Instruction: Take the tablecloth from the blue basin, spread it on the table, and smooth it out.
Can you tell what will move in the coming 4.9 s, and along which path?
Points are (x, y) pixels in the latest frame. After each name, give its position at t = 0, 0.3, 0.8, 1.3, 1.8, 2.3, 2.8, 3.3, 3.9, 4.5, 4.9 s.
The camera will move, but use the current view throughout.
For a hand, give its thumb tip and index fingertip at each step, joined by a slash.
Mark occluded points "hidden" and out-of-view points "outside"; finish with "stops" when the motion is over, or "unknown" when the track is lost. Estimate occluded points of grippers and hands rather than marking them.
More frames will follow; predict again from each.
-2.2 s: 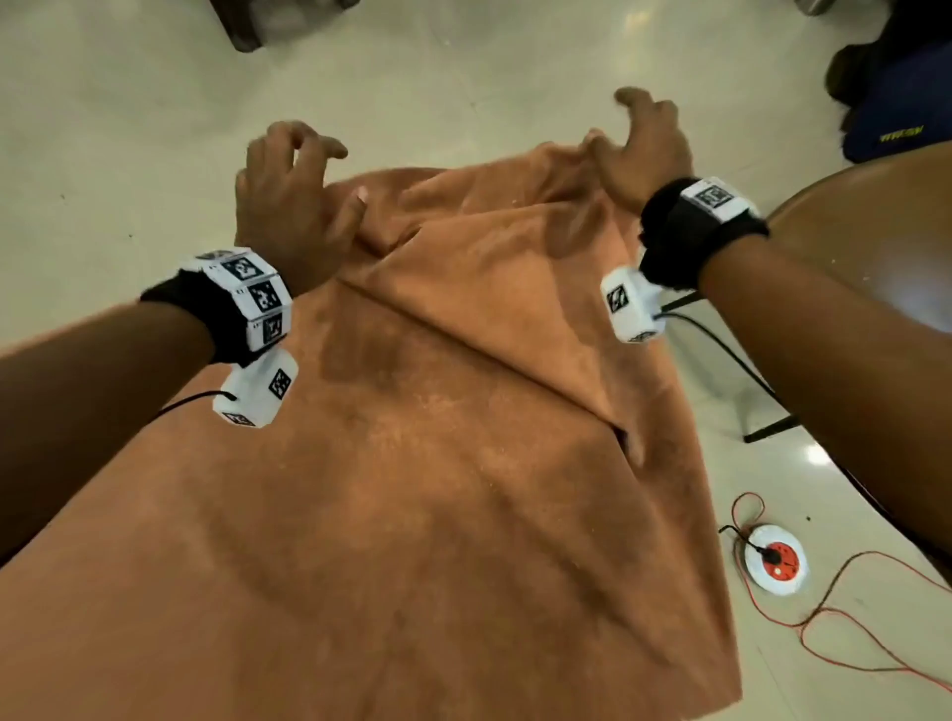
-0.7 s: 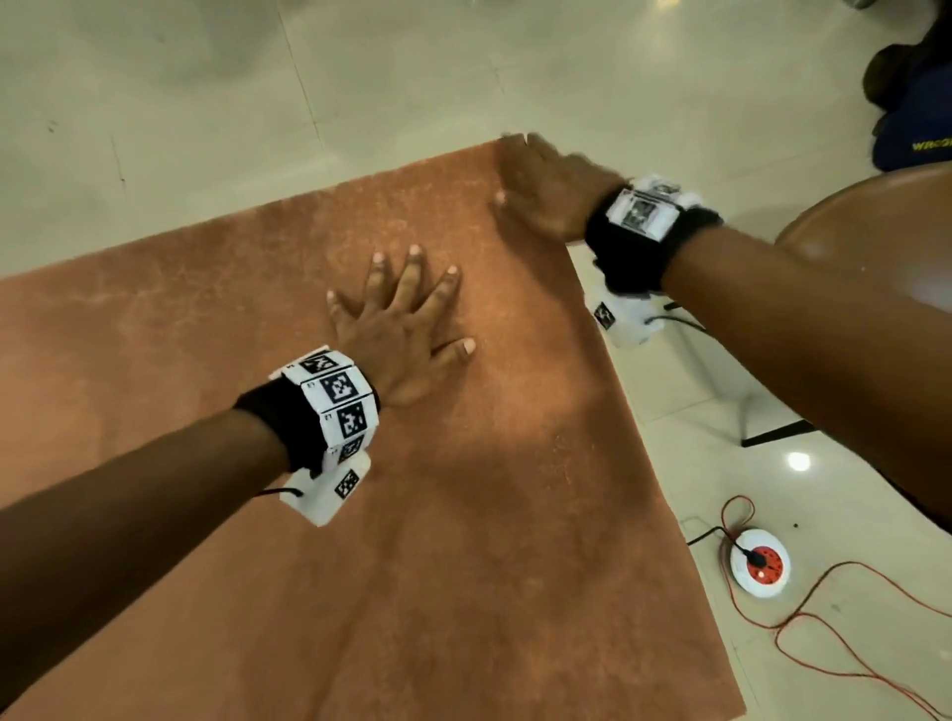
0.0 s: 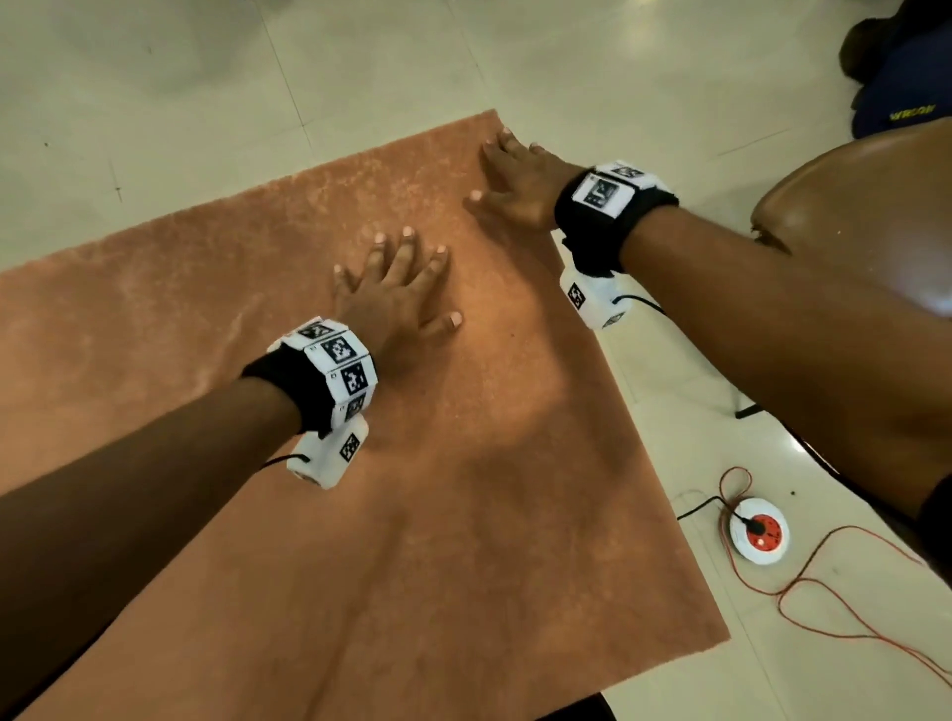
orange-brown tablecloth: (327, 446) (291, 453) (242, 546) (206, 583) (134, 586) (224, 520) (217, 453) (218, 456) (185, 492) (113, 520) outside
left hand: (461, 310)/(443, 243) (522, 467)/(515, 390) (514, 717)/(518, 621) outside/(509, 634) (308, 606)/(278, 532) (267, 502)/(248, 432) (132, 301)/(106, 248) (45, 301)/(15, 256) outside outside outside
right hand: (467, 197)/(488, 140) (534, 402)/(537, 327) (617, 635)/(654, 561) (617, 617)/(662, 544) (437, 590)/(466, 466) (293, 437)/(284, 367) (202, 291)/(203, 227) (175, 260)/(191, 198) outside outside outside

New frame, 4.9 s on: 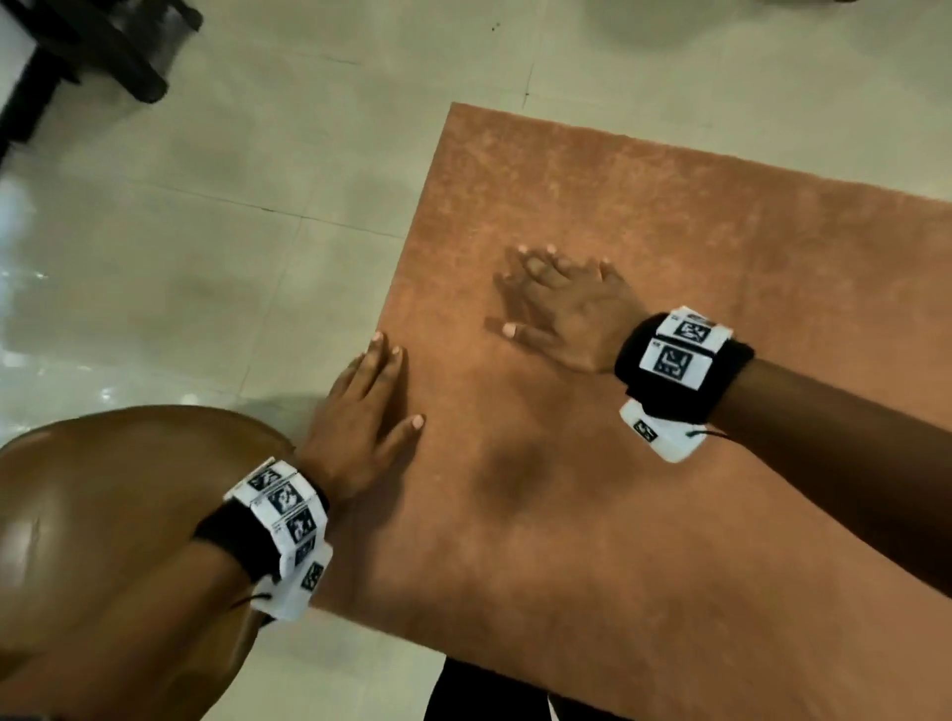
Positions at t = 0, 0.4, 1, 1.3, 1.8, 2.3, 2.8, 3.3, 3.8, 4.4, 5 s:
orange-brown tablecloth: (684, 424) (676, 436) (690, 434) (716, 453) (761, 473) outside (950, 487) (919, 465) (924, 471) outside outside
left hand: (419, 418)/(397, 349) (313, 578)/(318, 567) (286, 590)/(296, 579) (284, 602)/(301, 558) (555, 534)/(570, 454) outside outside outside outside outside outside
right hand: (502, 324)/(507, 260) (420, 533)/(406, 459) (395, 542)/(389, 464) (412, 537)/(417, 461) (941, 695)/outside outside outside outside outside outside outside

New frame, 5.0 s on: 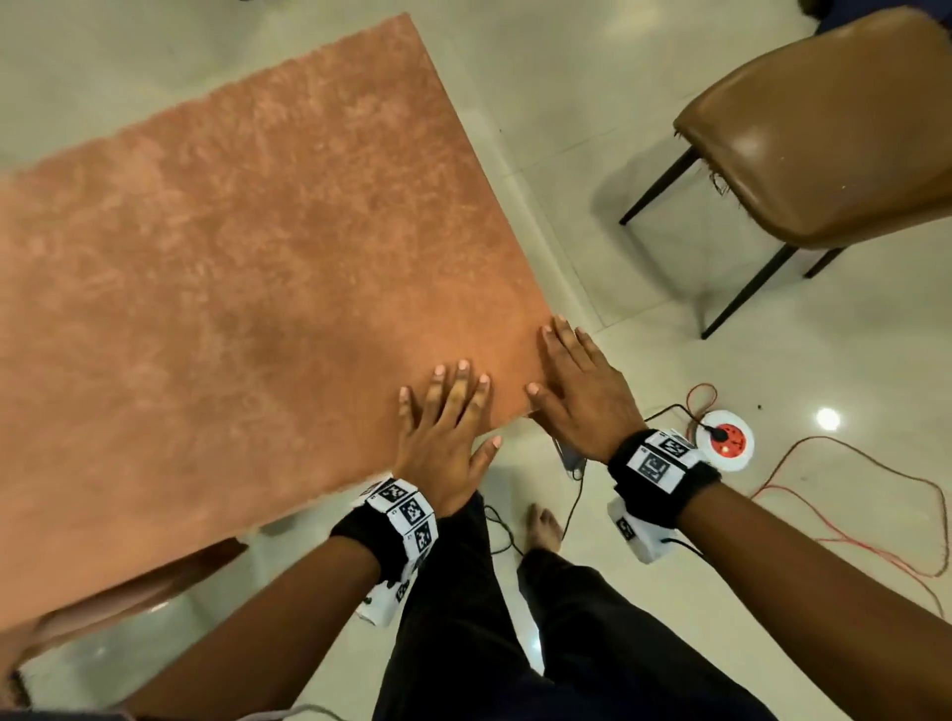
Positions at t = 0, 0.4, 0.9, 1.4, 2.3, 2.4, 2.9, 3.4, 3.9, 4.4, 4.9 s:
orange-brown tablecloth: (238, 290) (208, 318) (231, 314) (237, 304) (229, 319) (220, 311) (235, 311) (245, 322) (248, 302) (256, 283) (263, 267)
left hand: (499, 437)/(482, 381) (357, 454)/(317, 416) (303, 541)/(278, 494) (159, 612)/(105, 561) outside outside outside (64, 610)/(64, 555) (182, 475)/(177, 425) (400, 382)/(390, 331) (420, 356)/(412, 310)
right hand: (532, 383)/(546, 330) (469, 403)/(467, 354) (403, 433)/(405, 381) (249, 537)/(248, 478) outside outside outside (168, 606)/(174, 547) (276, 499)/(281, 440) (444, 359)/(461, 316) (486, 368)/(502, 340)

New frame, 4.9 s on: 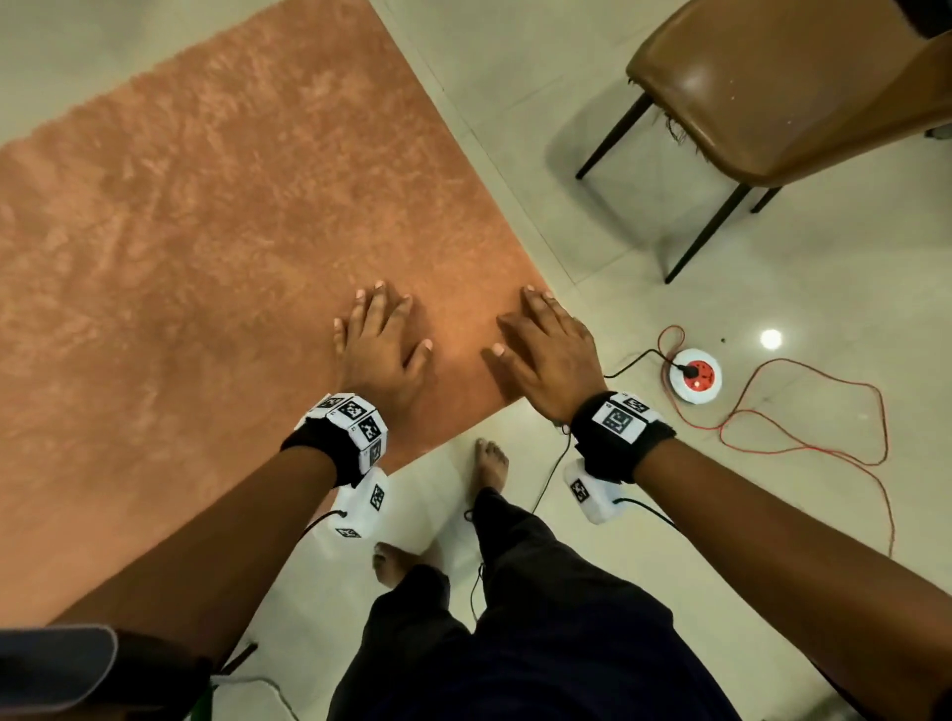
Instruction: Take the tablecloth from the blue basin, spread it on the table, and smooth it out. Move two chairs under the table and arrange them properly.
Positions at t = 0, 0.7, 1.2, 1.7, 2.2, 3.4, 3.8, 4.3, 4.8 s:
orange-brown tablecloth: (223, 268) (361, 472) stops
left hand: (426, 344)/(407, 297) (280, 552)/(293, 534) outside outside outside outside outside outside outside
right hand: (496, 347)/(503, 316) (344, 467)/(369, 444) outside outside outside outside outside (430, 689)/(430, 632) (488, 583)/(486, 538)

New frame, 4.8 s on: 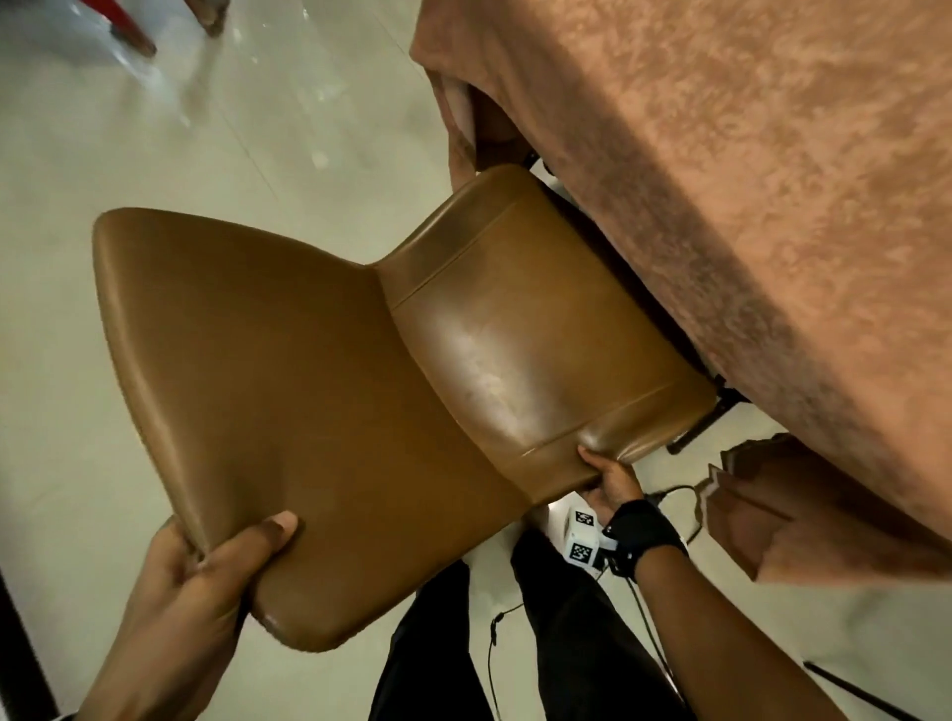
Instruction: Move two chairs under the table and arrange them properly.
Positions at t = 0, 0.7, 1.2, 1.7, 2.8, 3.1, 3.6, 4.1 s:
brown leather chair: (409, 387) (443, 361) (444, 315) (450, 314) (469, 327) (475, 307) (466, 298) (466, 298)
left hand: (292, 516)/(276, 488) (322, 530)/(336, 476) (358, 452)/(367, 426) (381, 432)/(386, 409) (400, 463)/(399, 428) (395, 460)/(400, 434) outside outside
right hand: (570, 445)/(576, 442) (594, 469)/(610, 466) (605, 425)/(614, 409) (611, 415)/(623, 406) (610, 440)/(624, 437) (580, 473)/(585, 466) (697, 645)/(695, 634) outside

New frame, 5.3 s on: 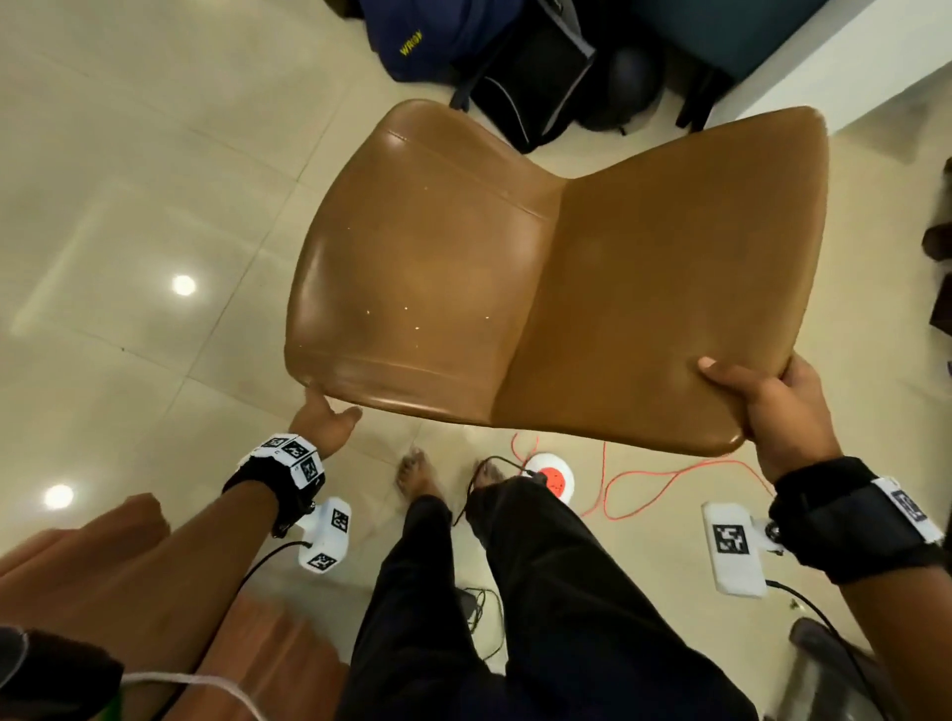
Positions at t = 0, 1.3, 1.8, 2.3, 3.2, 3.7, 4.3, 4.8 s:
brown leather chair with white specks: (550, 290) (523, 279) (309, 219) hidden hidden hidden outside outside
left hand: (358, 410)/(325, 387) (290, 385)/(275, 397) (112, 462)/(122, 471) unknown
right hand: (705, 361)/(729, 337) (723, 292)/(727, 266) (319, 90)/(302, 60) unknown

